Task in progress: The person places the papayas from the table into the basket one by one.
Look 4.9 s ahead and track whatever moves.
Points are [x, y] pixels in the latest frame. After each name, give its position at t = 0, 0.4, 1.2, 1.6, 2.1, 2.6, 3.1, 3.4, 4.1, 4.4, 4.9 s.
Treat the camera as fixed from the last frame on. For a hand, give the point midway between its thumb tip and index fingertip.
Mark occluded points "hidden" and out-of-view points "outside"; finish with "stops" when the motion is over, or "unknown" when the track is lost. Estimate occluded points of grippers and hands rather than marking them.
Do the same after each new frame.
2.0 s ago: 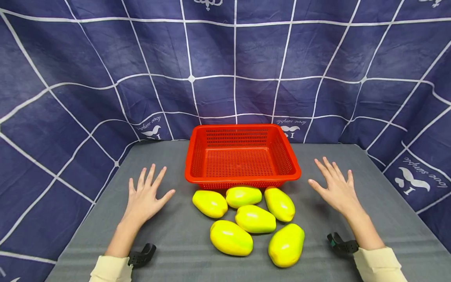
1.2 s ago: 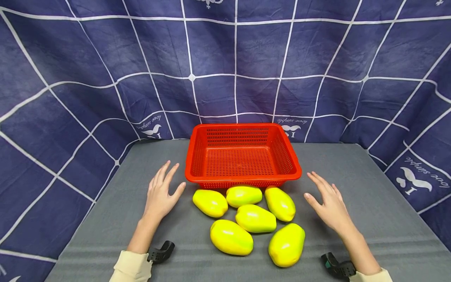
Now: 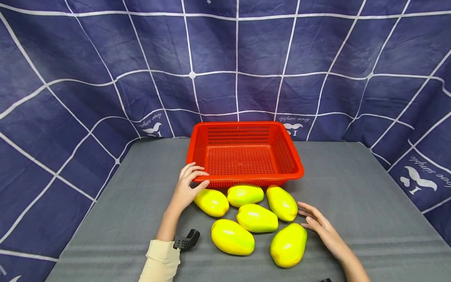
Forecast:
yellow-green papaya: [288, 245] [288, 245] [288, 246] [288, 245] [296, 230] [302, 183] [290, 161] [279, 157] [272, 164] stops
right hand: [303, 211] [303, 216] [296, 228] [297, 229] [307, 216] [320, 182] [303, 162] [285, 159] [273, 164] [277, 167] [287, 179]

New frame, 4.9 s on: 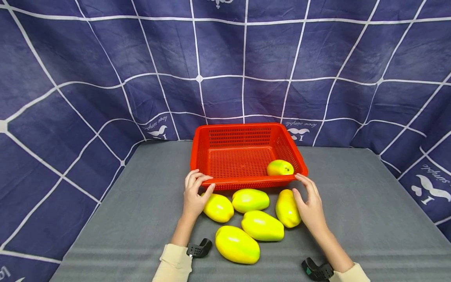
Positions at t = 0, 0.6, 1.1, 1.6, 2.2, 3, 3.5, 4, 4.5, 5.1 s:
yellow-green papaya: [288, 208] [288, 209] [286, 208] [286, 207] [286, 207] [287, 205] [296, 199] [292, 184] [282, 167] [272, 160]
right hand: [294, 184] [295, 204] [291, 207] [289, 208] [285, 209] [289, 213] [301, 205] [298, 191] [286, 170] [274, 157]

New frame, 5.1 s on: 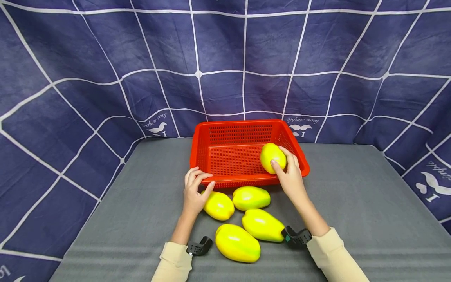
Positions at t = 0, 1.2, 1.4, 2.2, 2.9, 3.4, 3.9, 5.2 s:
yellow-green papaya: [273, 158] [245, 163] stops
yellow-green papaya: [264, 226] [264, 226] [264, 226] [264, 226] [261, 226] [260, 228] [261, 227] [275, 215]
right hand: [275, 155] [268, 167] [270, 171] [271, 200] [265, 216] [262, 220] [260, 224] [277, 215]

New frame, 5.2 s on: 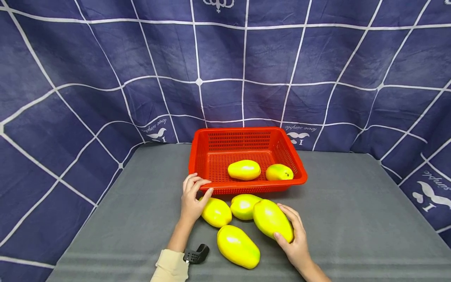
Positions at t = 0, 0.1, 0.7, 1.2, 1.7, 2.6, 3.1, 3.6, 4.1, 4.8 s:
yellow-green papaya: [273, 221] [275, 219] [273, 190] [273, 163] [268, 159] [239, 177] stops
right hand: [275, 222] [277, 219] [277, 191] [275, 164] [269, 158] [260, 168] [264, 168] [263, 183] [258, 214] [235, 246]

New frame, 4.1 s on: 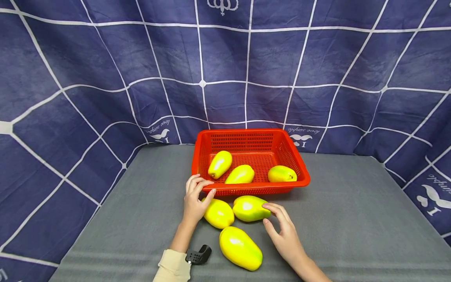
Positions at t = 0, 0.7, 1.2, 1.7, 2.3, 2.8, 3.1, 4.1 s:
yellow-green papaya: [240, 248] [239, 247] [235, 248] [238, 245] [244, 236] [259, 212] [269, 191] [267, 162]
right hand: [261, 216] [237, 247] [231, 253] [234, 246] [242, 242] [259, 217] [269, 193] [266, 163]

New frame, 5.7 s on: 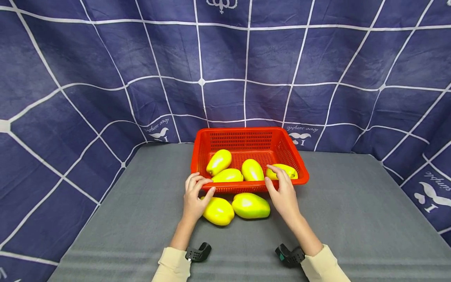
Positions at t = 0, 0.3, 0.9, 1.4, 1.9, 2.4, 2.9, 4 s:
yellow-green papaya: [251, 205] [251, 205] [252, 206] [251, 205] [251, 204] [252, 205] [253, 204] [262, 192]
right hand: [265, 174] [263, 188] [252, 206] [248, 209] [247, 209] [249, 206] [250, 206] [261, 197]

